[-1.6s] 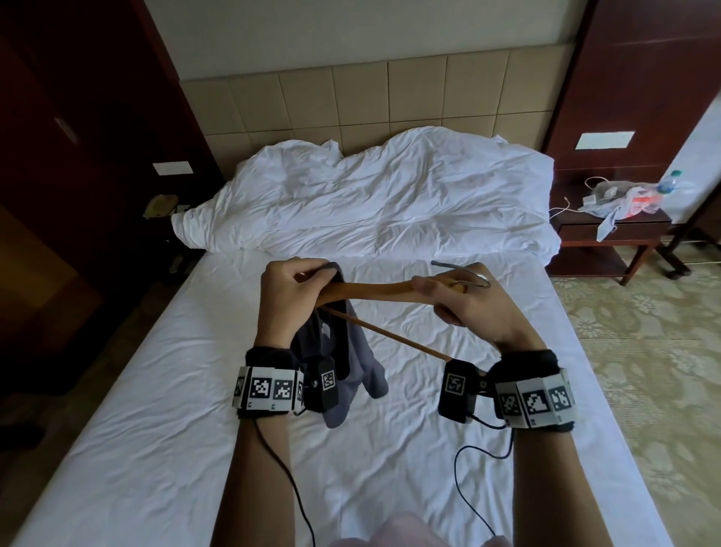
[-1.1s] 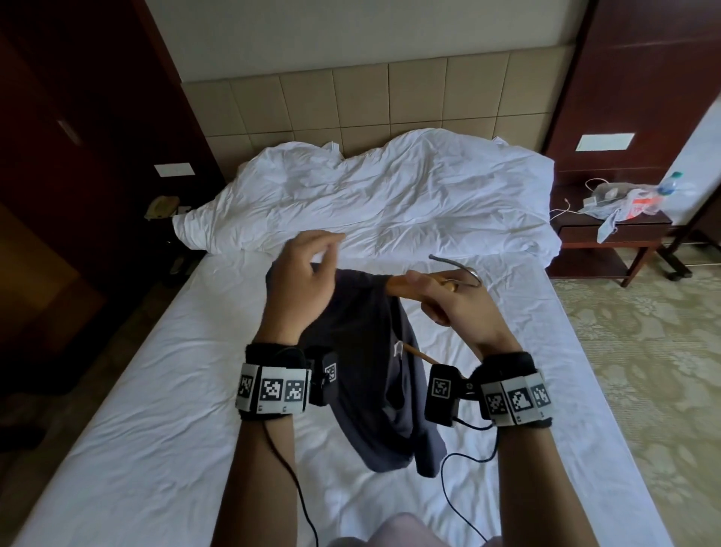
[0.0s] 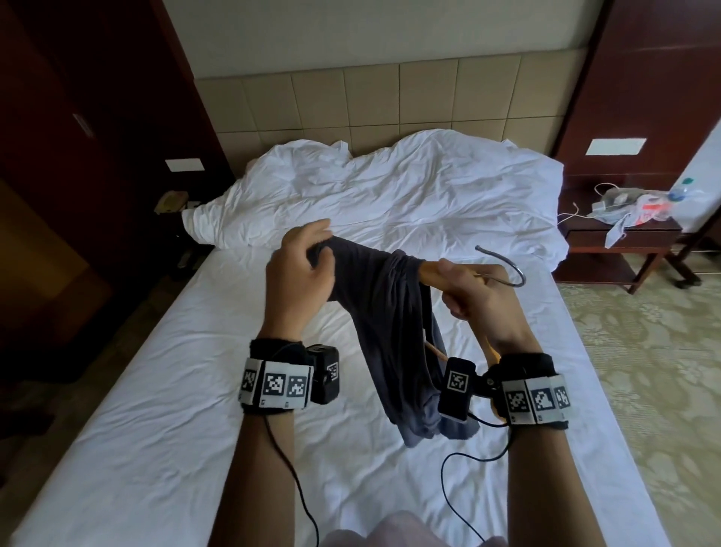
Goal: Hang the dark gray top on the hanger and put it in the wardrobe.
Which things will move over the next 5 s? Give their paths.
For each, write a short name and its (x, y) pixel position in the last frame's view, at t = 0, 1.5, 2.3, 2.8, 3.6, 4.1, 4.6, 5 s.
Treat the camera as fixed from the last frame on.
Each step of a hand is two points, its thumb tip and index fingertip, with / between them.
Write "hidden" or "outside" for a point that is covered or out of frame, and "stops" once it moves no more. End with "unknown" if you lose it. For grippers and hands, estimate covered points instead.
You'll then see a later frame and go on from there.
wooden hanger: (437, 274) (388, 281) (387, 291) (327, 257) (310, 254) (300, 273) (294, 274) (301, 270)
dark gray top: (394, 333) (378, 386) (375, 382) (350, 368) (361, 365) (360, 370) (352, 369) (349, 365)
left hand: (321, 249)/(328, 221) (416, 296)/(393, 289) (381, 259)/(370, 286) (295, 223)/(299, 270) (272, 221)/(280, 271) (270, 237)/(266, 288) (260, 233)/(265, 285) (269, 232)/(274, 280)
right hand: (446, 260)/(425, 268) (414, 279)/(405, 300) (400, 277)/(414, 294) (431, 277)/(434, 302) (400, 308)/(395, 312) (474, 274)/(449, 303) (453, 286)/(451, 296) (444, 283)/(448, 291)

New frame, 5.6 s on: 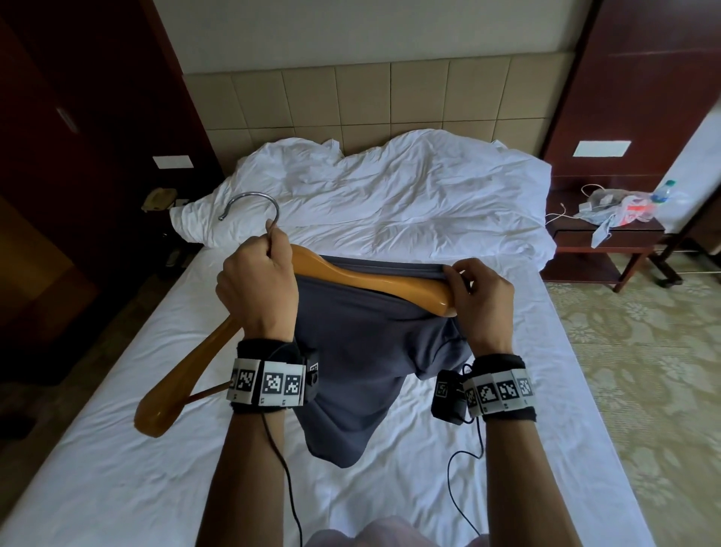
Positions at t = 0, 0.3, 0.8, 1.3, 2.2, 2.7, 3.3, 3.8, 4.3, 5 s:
wooden hanger: (306, 263) (322, 267) (366, 282) (370, 291) (339, 273) (367, 285) (394, 265) (400, 286) (432, 281) (441, 274)
dark gray top: (360, 355) (373, 360) (380, 363) (392, 356) (367, 330) (371, 358) (387, 340) (388, 347) (399, 342) (372, 326)
left hand: (270, 222)/(281, 266) (281, 226)/(294, 269) (351, 238)/(341, 276) (375, 252)/(375, 283) (340, 235)/(337, 270) (368, 250)/(375, 259) (346, 259)/(365, 261) (359, 259)/(373, 269) (358, 260)/(352, 286) (207, 262)/(215, 282)
right hand: (450, 268)/(452, 280) (448, 273)/(452, 282) (417, 281)/(415, 287) (405, 258)/(388, 253) (394, 272)/(382, 265) (378, 253)/(379, 301) (420, 236)/(403, 290) (386, 267)/(395, 273) (419, 249)/(445, 290) (428, 241)/(465, 279)

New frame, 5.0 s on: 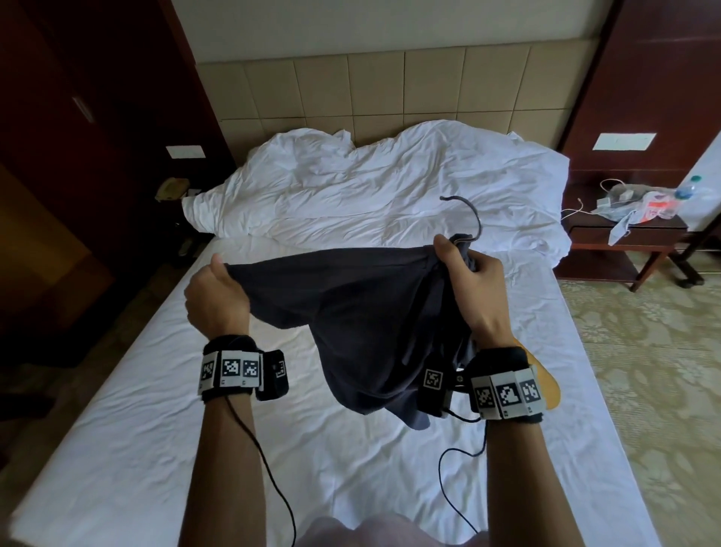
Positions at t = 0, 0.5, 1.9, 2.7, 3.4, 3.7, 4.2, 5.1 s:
wooden hanger: (448, 271) (388, 277) (298, 234) (358, 239) (416, 247) (412, 249) (424, 250) (340, 241)
dark gray top: (377, 321) (368, 345) (346, 349) (352, 362) (386, 351) (370, 343) (365, 358) (353, 345)
left hand: (213, 253)/(222, 273) (284, 241)/(297, 265) (255, 233)/(263, 282) (319, 232)/(311, 270) (296, 247)/(294, 291) (228, 256)/(292, 283) (225, 260)/(260, 287) (280, 226)/(310, 258)
right hand: (436, 236)/(473, 276) (405, 247)/(435, 290) (488, 256)/(460, 299) (398, 243)/(401, 257) (429, 228)/(440, 263) (432, 228)/(441, 265) (443, 228)/(443, 264) (436, 265)/(448, 304)

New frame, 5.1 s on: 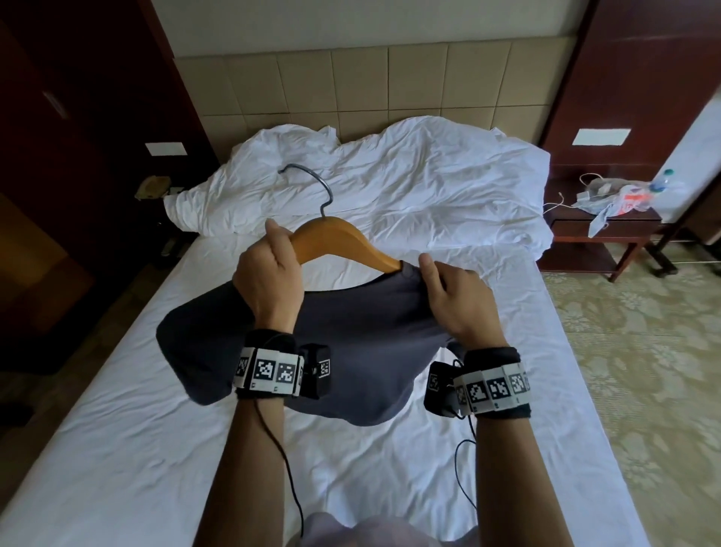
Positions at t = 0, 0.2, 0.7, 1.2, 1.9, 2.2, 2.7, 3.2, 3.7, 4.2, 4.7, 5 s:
wooden hanger: (329, 236) (306, 233) (323, 242) (370, 267) (262, 225) (239, 234) (88, 235) outside hidden hidden hidden hidden
dark gray top: (344, 338) (336, 335) (337, 360) (364, 370) (287, 344) (258, 349) (183, 392) outside outside hidden hidden hidden
left hand: (268, 221)/(299, 253) (242, 223)/(278, 256) (261, 227)/(288, 264) (330, 247)/(345, 276) (218, 242)/(222, 268) (210, 253)/(206, 270) (162, 286)/(128, 227) outside unknown
right hand: (424, 258)/(437, 296) (439, 253)/(445, 291) (411, 268)/(421, 283) (375, 261)/(398, 288) (284, 208)/(316, 237) (266, 220)/(290, 251) (135, 226)/(175, 257) outside unknown

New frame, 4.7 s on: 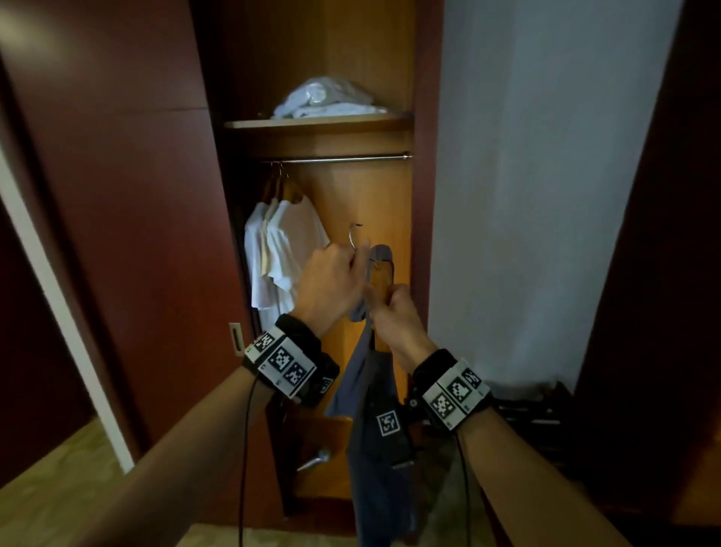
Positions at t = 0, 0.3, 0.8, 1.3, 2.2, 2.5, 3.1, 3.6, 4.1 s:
wooden hanger: (380, 282) (319, 239) (308, 209) (313, 183) (299, 184) (294, 182) (294, 188) (291, 188) (287, 186)
dark gray top: (374, 417) (313, 343) (305, 290) (308, 248) (289, 255) (285, 251) (288, 254) (283, 256) (280, 254)
left hand: (370, 239)/(350, 283) (333, 214)/(316, 243) (316, 190)/(311, 202) (311, 193)/(306, 202) (298, 212)/(296, 210) (293, 206)/(289, 201) (288, 213)/(284, 215) (289, 212)/(281, 219) (286, 217)/(278, 211)
right hand: (368, 287)/(381, 301) (326, 249)/(327, 265) (314, 207)/(317, 226) (314, 179)/(315, 186) (301, 177)/(304, 185) (295, 174)/(298, 180) (293, 179)/(303, 190) (294, 180)/(301, 197) (305, 242)/(307, 247)

